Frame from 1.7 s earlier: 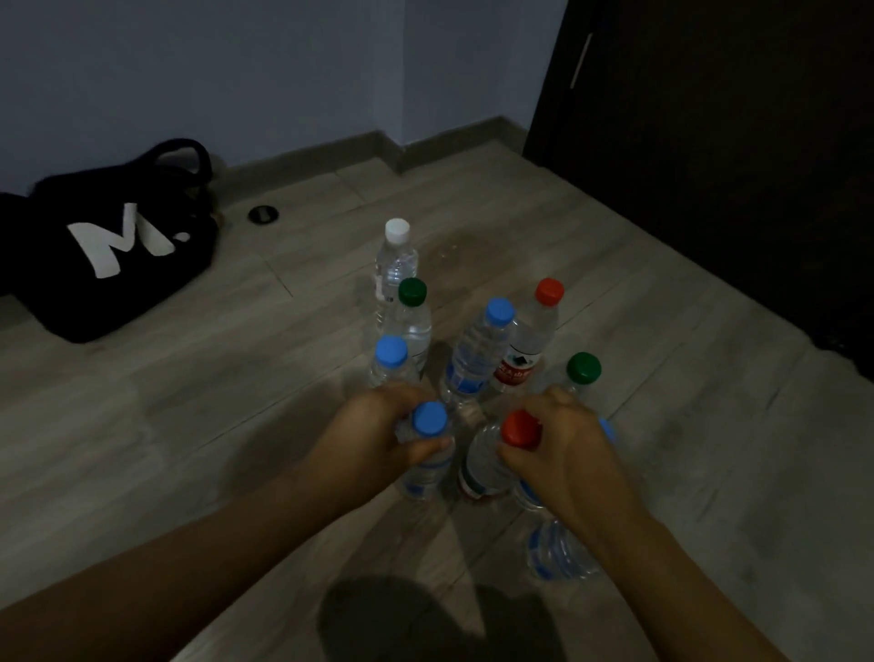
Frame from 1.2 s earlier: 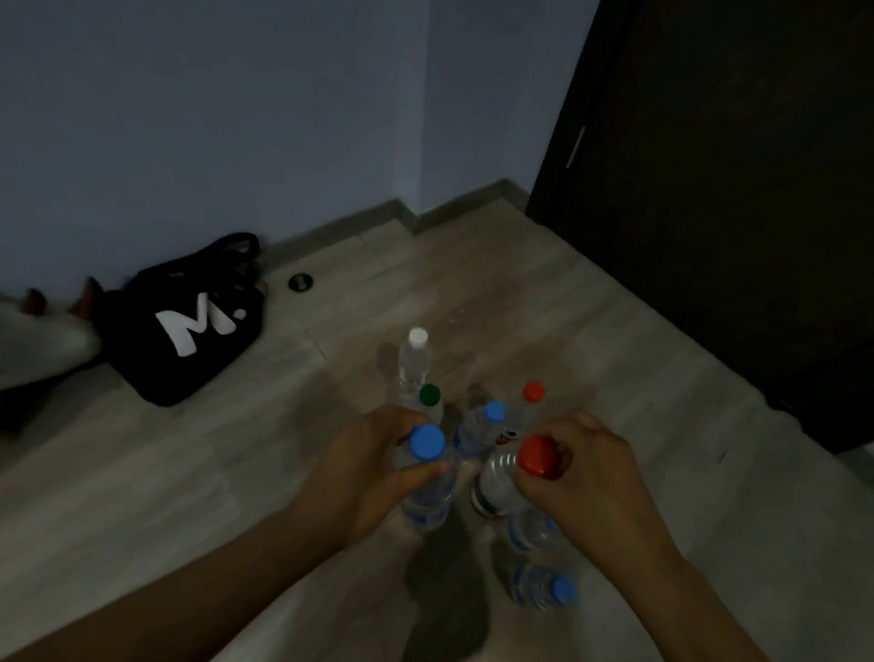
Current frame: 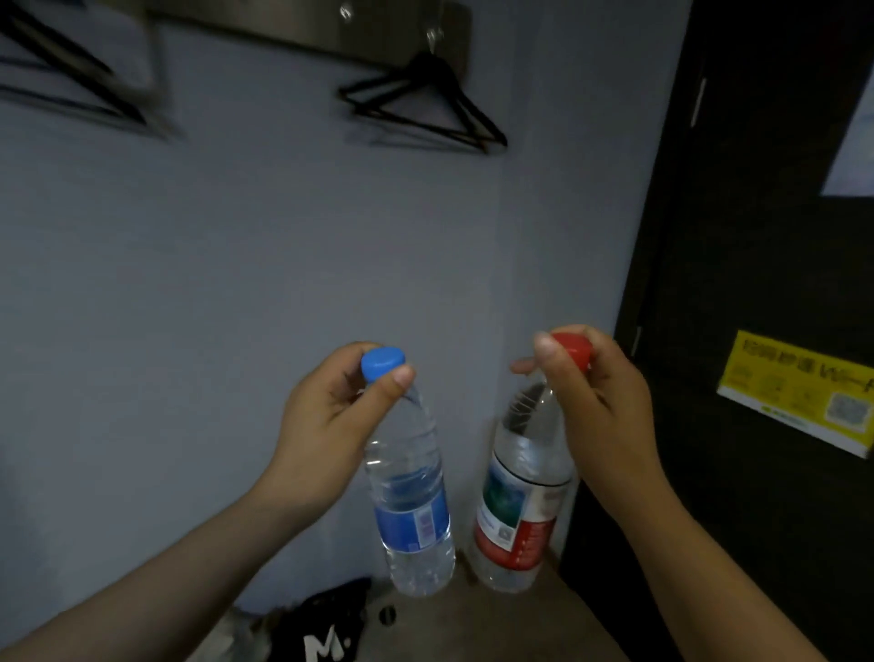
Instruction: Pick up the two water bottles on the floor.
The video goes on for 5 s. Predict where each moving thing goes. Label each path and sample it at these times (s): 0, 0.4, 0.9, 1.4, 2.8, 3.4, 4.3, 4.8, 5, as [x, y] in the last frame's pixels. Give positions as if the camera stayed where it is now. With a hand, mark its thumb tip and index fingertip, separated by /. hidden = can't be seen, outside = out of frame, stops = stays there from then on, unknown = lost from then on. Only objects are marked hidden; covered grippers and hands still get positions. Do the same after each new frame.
blue-capped water bottle with blue label: [407, 485] [182, 533] hidden hidden hidden hidden hidden hidden hidden
red-capped water bottle with red and white label: [526, 480] [373, 449] hidden hidden hidden hidden hidden hidden hidden
left hand: [411, 370]/[407, 378] [153, 308]/[187, 321] unknown
right hand: [539, 341]/[530, 356] [371, 237]/[355, 270] unknown

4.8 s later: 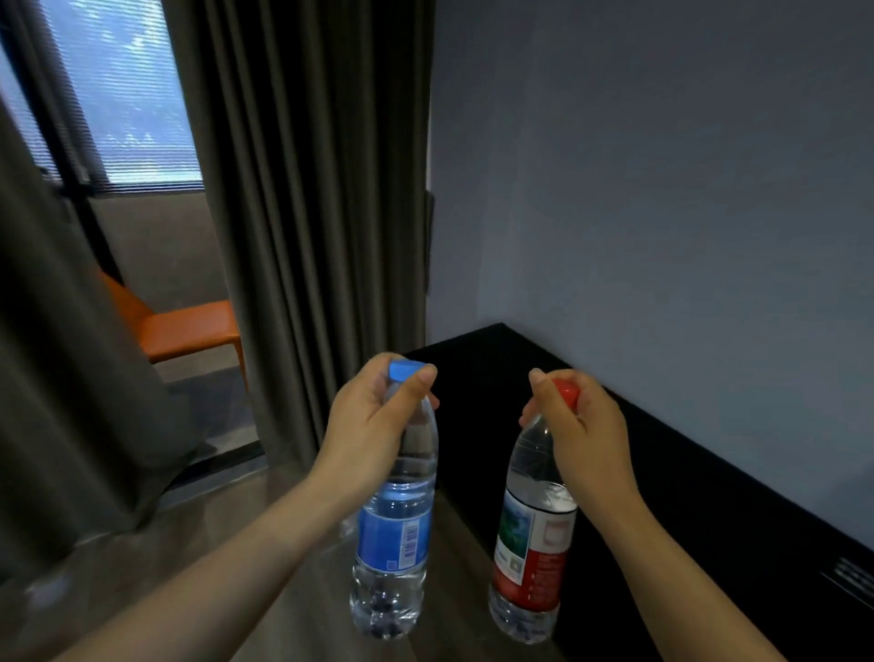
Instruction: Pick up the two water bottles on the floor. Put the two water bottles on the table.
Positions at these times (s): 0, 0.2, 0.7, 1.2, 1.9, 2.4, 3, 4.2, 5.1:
blue-capped water bottle with blue label: [396, 508] [385, 425] [423, 362] [445, 356] [444, 366] [443, 381] [445, 378] [469, 342] hidden
red-capped water bottle with red and white label: [537, 519] [482, 437] [478, 371] [486, 362] [474, 382] [471, 389] [473, 389] [476, 373] hidden
left hand: [428, 365]/[427, 384] [423, 328]/[423, 344] [454, 317]/[452, 332] [473, 334]/[469, 345] [479, 363]/[471, 370] [479, 374]/[469, 382] [480, 374]/[471, 377] [543, 402]/[565, 402] outside
right hand: [537, 373]/[529, 393] [510, 346]/[505, 359] [502, 334]/[501, 343] [511, 350]/[510, 358] [504, 379]/[503, 388] [501, 393]/[505, 396] [499, 392]/[509, 400] [553, 441]/[579, 435] outside

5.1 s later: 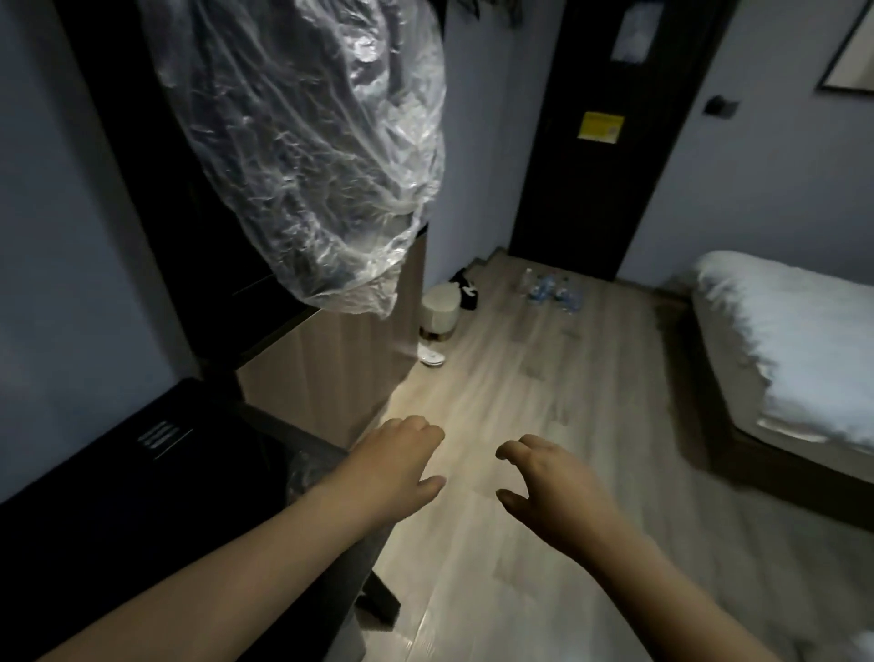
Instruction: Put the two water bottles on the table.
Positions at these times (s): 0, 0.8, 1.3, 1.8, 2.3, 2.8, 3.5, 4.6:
left hand: [449, 469]/[441, 434] [621, 325]/[614, 309] [620, 269]/[613, 259] [612, 234]/[607, 228] [615, 212]/[608, 208] [595, 190]/[591, 187] [589, 176]/[587, 175] [569, 186]/[566, 188]
right hand: [493, 483]/[491, 445] [654, 331]/[653, 310] [649, 274]/[650, 261] [637, 240]/[639, 230] [637, 214]/[637, 207] [611, 195]/[611, 190] [600, 185]/[600, 182] [583, 192]/[583, 193]

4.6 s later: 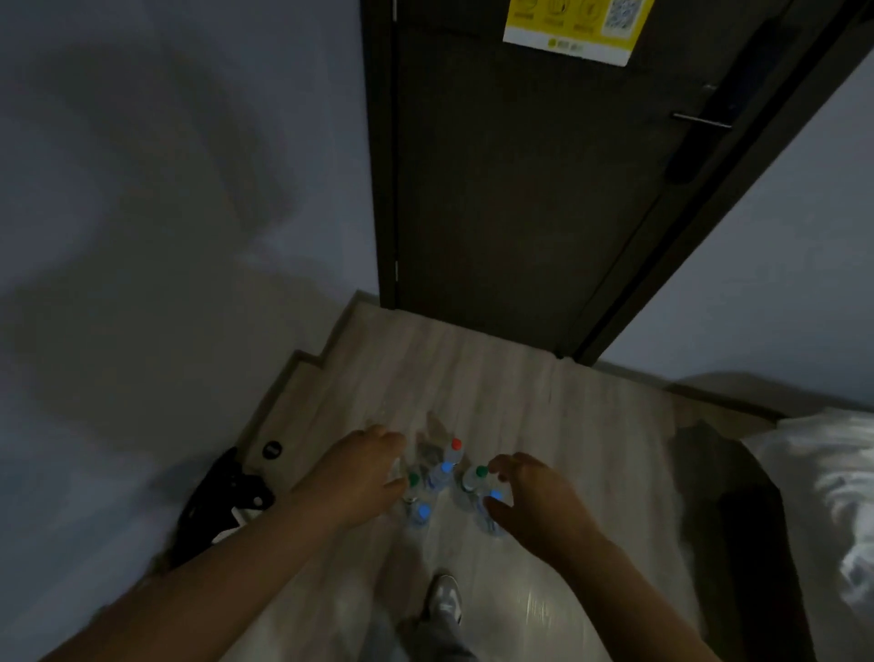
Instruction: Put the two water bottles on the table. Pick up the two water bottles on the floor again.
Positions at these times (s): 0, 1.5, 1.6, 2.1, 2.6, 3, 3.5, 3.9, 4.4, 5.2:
white-capped clear water bottle: [387, 468] [387, 468] [391, 465] [390, 463] [390, 464] [400, 438] [390, 380] [364, 247] outside hidden
red-capped water bottle with red and white label: [451, 456] [451, 456] [450, 452] [454, 449] [451, 449] [448, 422] [455, 369] [470, 234] outside hidden
left hand: [406, 472]/[401, 450] [399, 462]/[395, 445] [399, 461]/[397, 450] [400, 456]/[397, 448] [399, 449]/[396, 450] [409, 415]/[405, 421] [404, 346]/[395, 355] [388, 170]/[371, 183] outside unknown
right hand: [482, 494]/[483, 469] [446, 447]/[448, 433] [447, 448]/[450, 433] [449, 445]/[455, 432] [445, 440]/[446, 441] [442, 409]/[442, 410] [447, 338]/[450, 342] [458, 153]/[470, 169] unknown

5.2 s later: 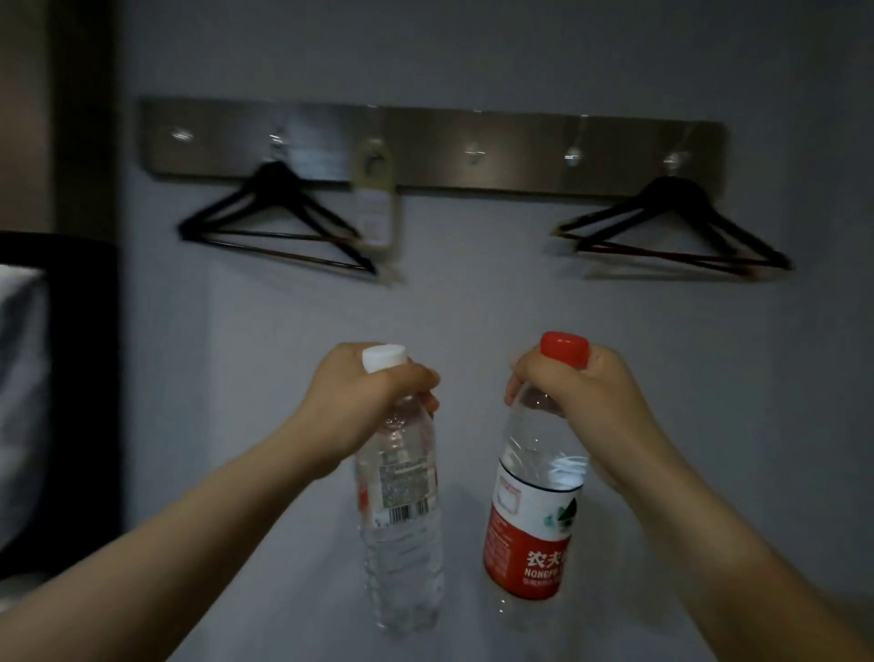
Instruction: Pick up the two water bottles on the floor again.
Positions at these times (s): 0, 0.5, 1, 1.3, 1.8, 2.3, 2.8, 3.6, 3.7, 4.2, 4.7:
white-capped clear water bottle: [399, 494] outside outside hidden hidden hidden hidden hidden hidden hidden hidden
red-capped water bottle with red and white label: [537, 491] outside outside outside outside outside outside hidden hidden outside outside
left hand: [433, 381]/[427, 394] outside outside outside unknown
right hand: [510, 359]/[511, 376] outside outside outside outside unknown

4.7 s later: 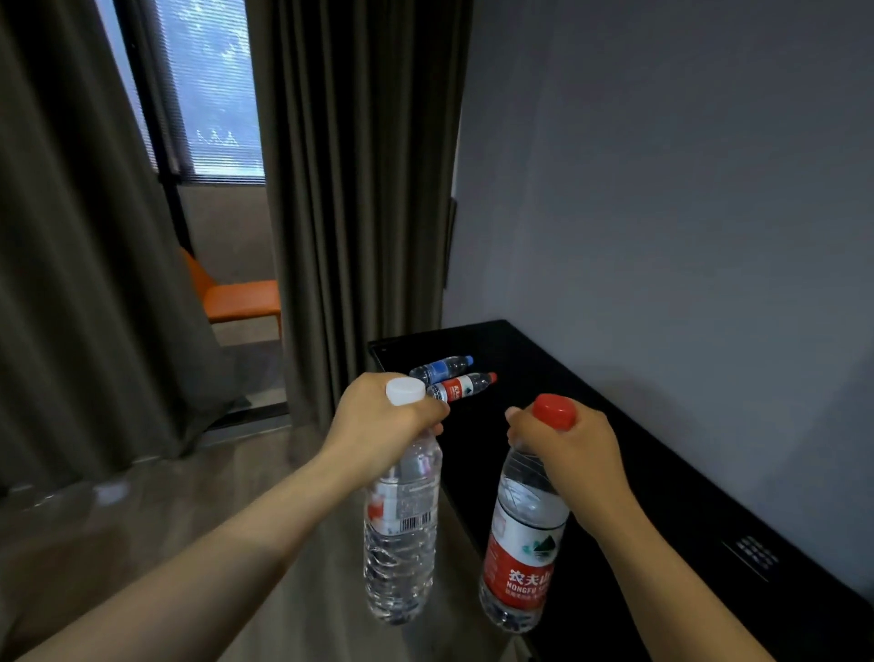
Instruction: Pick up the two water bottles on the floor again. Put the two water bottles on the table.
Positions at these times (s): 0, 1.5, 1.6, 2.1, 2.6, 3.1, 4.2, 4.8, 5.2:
white-capped clear water bottle: [402, 505] [460, 326] [469, 330] [485, 346] [494, 363] [499, 373] [500, 356] stops
red-capped water bottle with red and white label: [527, 521] [493, 347] [501, 350] [513, 360] [513, 372] [516, 383] stops
left hand: [442, 405]/[434, 423] [486, 344]/[479, 349] [494, 348]/[487, 352] [512, 369]/[502, 373] [525, 386]/[518, 388] [520, 392]/[513, 395] [516, 377]/[516, 377] [531, 379]/[544, 382] [555, 430]/[577, 437]
right hand: [511, 409]/[522, 435] [514, 363]/[516, 365] [520, 367]/[521, 367] [532, 380]/[532, 381] [533, 390]/[531, 393] [540, 398]/[537, 401] [531, 399]/[546, 406] [537, 403]/[554, 406] [542, 460]/[567, 474]

